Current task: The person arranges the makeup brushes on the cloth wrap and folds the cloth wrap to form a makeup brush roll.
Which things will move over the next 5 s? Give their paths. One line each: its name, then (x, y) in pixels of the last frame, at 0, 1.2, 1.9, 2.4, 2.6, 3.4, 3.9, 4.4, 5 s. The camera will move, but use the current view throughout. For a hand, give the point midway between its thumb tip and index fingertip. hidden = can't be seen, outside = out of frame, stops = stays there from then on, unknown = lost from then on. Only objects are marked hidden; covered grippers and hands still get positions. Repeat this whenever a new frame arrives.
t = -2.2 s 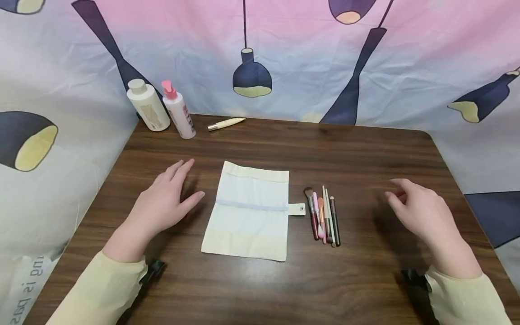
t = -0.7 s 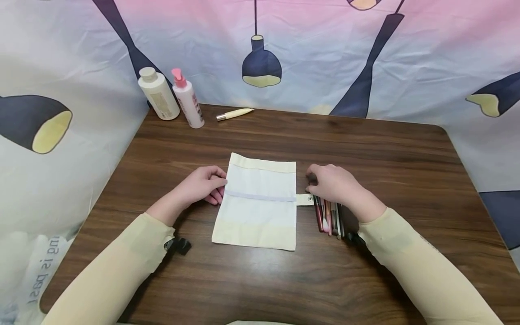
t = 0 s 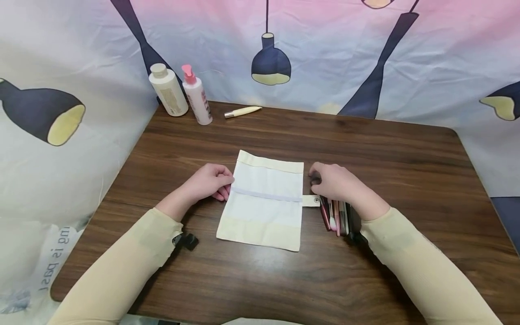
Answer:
red-handled powder brush: (323, 207) (272, 157) (250, 169) (244, 187) (242, 192) (240, 200) stops
right hand: (306, 181) (268, 138) (244, 152) (241, 167) (238, 171) (233, 181) (237, 178) (298, 160) (347, 185)

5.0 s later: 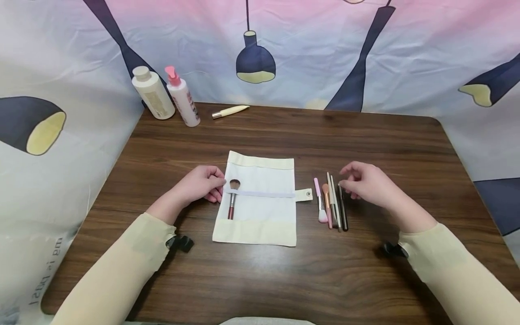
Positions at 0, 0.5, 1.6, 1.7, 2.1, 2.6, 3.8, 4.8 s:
slim black makeup brush: (343, 208) (342, 206) (336, 196) (334, 193) (313, 183) (292, 174) (284, 174) (287, 173)
right hand: (335, 179) (334, 188) (330, 177) (327, 175) (309, 164) (291, 155) stops

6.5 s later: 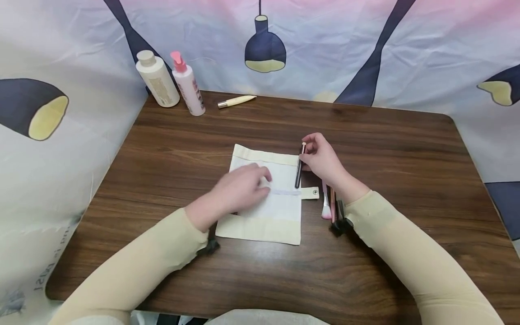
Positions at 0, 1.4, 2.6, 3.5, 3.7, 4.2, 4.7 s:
slim black makeup brush: (300, 166) (295, 176) (295, 193) (296, 195) (296, 194) (296, 199) (296, 199)
left hand: (260, 182) (278, 191) (224, 173) (227, 176) stops
right hand: (295, 148) (287, 157) (285, 173) (290, 172) (289, 171) (291, 170) (336, 180)

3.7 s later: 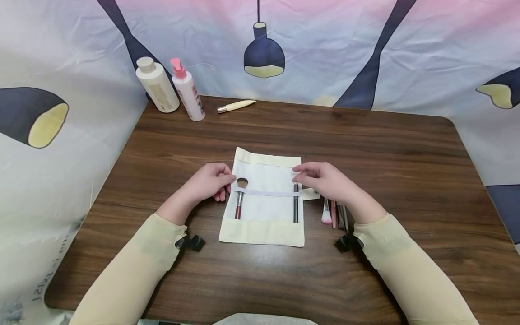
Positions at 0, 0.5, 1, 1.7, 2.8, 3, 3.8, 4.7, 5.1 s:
thin white makeup brush: hidden hidden (344, 203) (344, 201) (362, 190) (360, 181) (319, 148) (317, 159) (308, 163)
right hand: (289, 175) (291, 174) (336, 183) (342, 203) (356, 188) (353, 182) (319, 150) (314, 152) (302, 155)

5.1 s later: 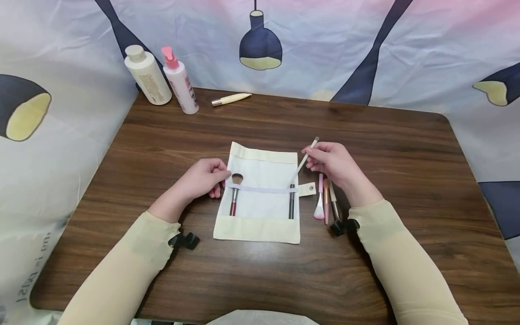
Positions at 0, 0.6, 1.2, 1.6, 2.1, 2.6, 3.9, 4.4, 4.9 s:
thin white makeup brush: (304, 160) (291, 163) (286, 184) (285, 190) (285, 197) stops
beige tapered makeup brush: (333, 199) hidden hidden hidden hidden hidden (333, 196) (337, 194) (338, 182)
right hand: (298, 152) (285, 144) (276, 162) (277, 167) (277, 172) (280, 177) (328, 188) (335, 205) (343, 191)

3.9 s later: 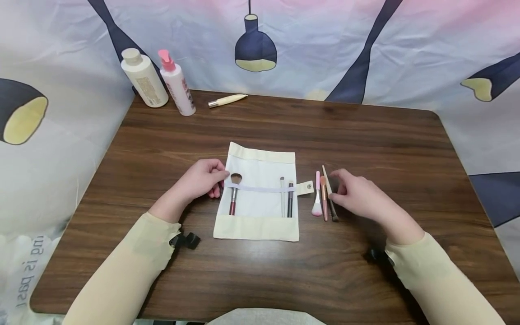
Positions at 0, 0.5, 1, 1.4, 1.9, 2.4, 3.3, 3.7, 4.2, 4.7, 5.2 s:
beige tapered makeup brush: (330, 192) (333, 190) (335, 179) (326, 166) (306, 152) (288, 159) (277, 164) (277, 169) (283, 160) (274, 180) (273, 190)
right hand: (325, 185) (332, 201) (340, 188) (331, 159) (309, 144) (287, 139) (273, 145) (274, 142) (283, 136) (267, 156) (264, 168)

